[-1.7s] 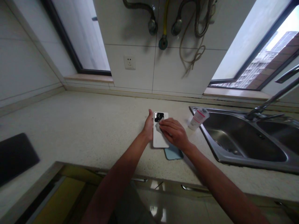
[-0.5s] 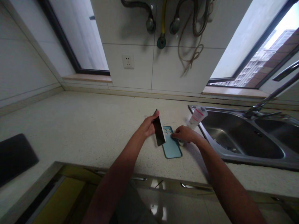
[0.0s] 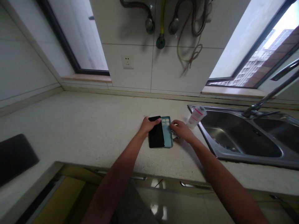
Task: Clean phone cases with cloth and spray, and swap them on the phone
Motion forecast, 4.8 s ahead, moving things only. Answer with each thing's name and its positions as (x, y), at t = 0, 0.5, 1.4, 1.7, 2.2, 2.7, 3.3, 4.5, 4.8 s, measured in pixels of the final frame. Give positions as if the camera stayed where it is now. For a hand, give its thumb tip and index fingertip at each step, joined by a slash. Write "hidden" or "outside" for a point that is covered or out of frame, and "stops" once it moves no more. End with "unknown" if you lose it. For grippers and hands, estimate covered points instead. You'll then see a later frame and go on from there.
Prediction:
white smartphone with black screen: (156, 132) (155, 130) (156, 129) (158, 125) (157, 123) (157, 122) (156, 121) (152, 129) (152, 129)
light blue cartoon phone case: (166, 132) (165, 131) (162, 130) (158, 127) (158, 125) (158, 123) (157, 122) (152, 131) (152, 130)
small grey cleaning cloth: (176, 136) (173, 135) (165, 138) (168, 135) (169, 140) (167, 139) (168, 140) (177, 127) (178, 127)
left hand: (163, 119)/(156, 120) (157, 119)/(154, 118) (154, 117)/(149, 114) (156, 112)/(157, 115) (154, 112)/(154, 114) (156, 112)/(154, 114) (154, 113)/(152, 115) (157, 126)/(149, 118) (157, 125)/(149, 119)
right hand: (169, 126)/(171, 128) (167, 123)/(168, 125) (157, 130)/(158, 123) (161, 125)/(161, 121) (157, 134)/(158, 133) (157, 131)/(159, 133) (157, 133)/(160, 134) (180, 116)/(180, 118) (162, 126)/(168, 135)

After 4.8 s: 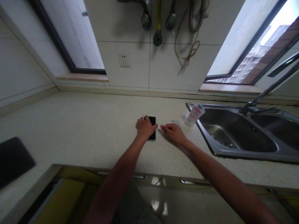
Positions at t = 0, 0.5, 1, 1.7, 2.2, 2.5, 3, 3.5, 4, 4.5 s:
white smartphone with black screen: (151, 128) (149, 128) (149, 128) (150, 127) (152, 124) (152, 124) (150, 122) (152, 121) stops
light blue cartoon phone case: (151, 129) (149, 129) (149, 129) (150, 129) (153, 125) (153, 125) (151, 123) (153, 123) (153, 123) (156, 119)
left hand: (156, 124)/(148, 118) (142, 119)/(139, 125) (143, 119)/(141, 125) (157, 126)/(147, 121) (157, 124)/(149, 117) (158, 124)/(150, 115) (157, 118)/(147, 114) (150, 114)/(146, 112) (148, 112)/(148, 113) (153, 113)/(150, 114)
right hand: (161, 125)/(167, 134) (160, 126)/(169, 132) (157, 135)/(163, 140) (159, 130)/(162, 136) (158, 131)/(162, 137) (158, 131)/(161, 137) (158, 126)/(156, 129) (158, 136)/(157, 130) (156, 137)/(155, 130) (158, 133)/(158, 128)

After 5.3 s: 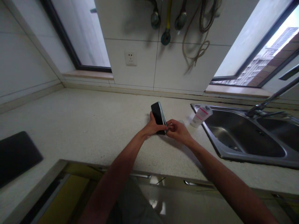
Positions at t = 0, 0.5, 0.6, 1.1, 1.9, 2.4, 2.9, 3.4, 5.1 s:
white smartphone with black screen: (158, 118) (154, 120) (154, 121) (146, 108) (143, 120) (143, 123) stops
light blue cartoon phone case: (163, 118) (154, 116) (153, 116) (172, 111) (163, 126) (171, 129) stops
clear cleaner bottle with pink label: (201, 116) (201, 116) (201, 116) (201, 116) (201, 116) (201, 116) (199, 116) (181, 115) (181, 113)
left hand: (168, 128)/(157, 112) (160, 126)/(160, 119) (159, 127)/(160, 120) (152, 113)/(145, 110) (149, 123)/(138, 115) (147, 123)/(138, 117) (149, 119)/(140, 115) (169, 120)/(164, 114) unknown
right hand: (166, 132)/(165, 128) (164, 129)/(160, 123) (165, 128)/(160, 123) (182, 116)/(179, 113) (169, 132)/(167, 127) (179, 119)/(177, 116) (195, 114)/(200, 114) (183, 115)/(183, 114) (193, 110)/(191, 110)

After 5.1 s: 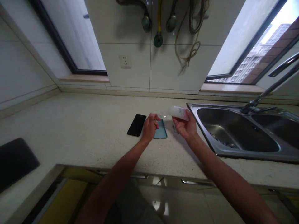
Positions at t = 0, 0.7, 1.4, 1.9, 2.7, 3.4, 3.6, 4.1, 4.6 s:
small grey cleaning cloth: (176, 127) (180, 125) (173, 120) (170, 120) (168, 119) (160, 123) (161, 123) (165, 124) (165, 125)
clear cleaner bottle with pink label: (175, 113) (198, 109) (207, 106) (197, 111) (190, 113) (192, 112) (189, 113) (183, 115) (181, 117)
right hand: (187, 109)/(185, 110) (210, 107)/(204, 108) (207, 104)/(208, 103) (185, 112)/(191, 107) (180, 116)/(183, 110) (201, 104)/(197, 106) (193, 107)/(191, 109) (176, 115)/(180, 113) (174, 116)/(177, 114)

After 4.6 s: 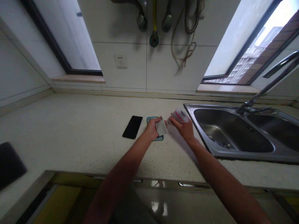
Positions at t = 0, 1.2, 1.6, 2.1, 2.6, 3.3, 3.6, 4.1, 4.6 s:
light blue cartoon phone case: (158, 136) (158, 136) (156, 129) (158, 130) (160, 132) (162, 135) (159, 131) (154, 126) (154, 128)
small grey cleaning cloth: (161, 127) (161, 123) (169, 124) (165, 126) (164, 126) (162, 120) (160, 120) (154, 134) (160, 135)
clear cleaner bottle with pink label: (178, 118) (189, 116) stops
left hand: (161, 117)/(163, 118) (160, 114)/(165, 115) (156, 116)/(155, 119) (154, 123)/(151, 123) unknown
right hand: (170, 118)/(173, 116) (167, 121)/(169, 116) (168, 120)/(171, 125) (165, 122)/(168, 126) (165, 121)/(166, 124) (160, 127)/(157, 120) (156, 132)/(152, 130) (159, 141)/(155, 142) (160, 139)/(160, 139)

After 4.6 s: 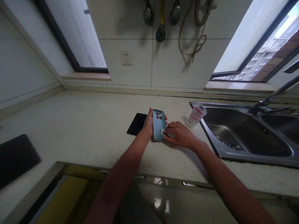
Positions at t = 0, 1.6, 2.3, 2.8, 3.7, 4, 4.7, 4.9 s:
light blue cartoon phone case: (159, 125) (161, 124) (159, 125) (161, 128) (166, 132) (165, 136) (157, 122) (156, 122)
small grey cleaning cloth: (164, 133) (156, 136) (169, 124) (171, 125) (179, 112) (164, 118) (154, 126) (152, 133)
right hand: (164, 137)/(165, 137) (157, 140)/(156, 142) (172, 126)/(173, 128) (167, 118)/(168, 120) (180, 112)/(178, 108) (165, 121)/(160, 114) (160, 135)/(150, 134) (159, 140)/(151, 142)

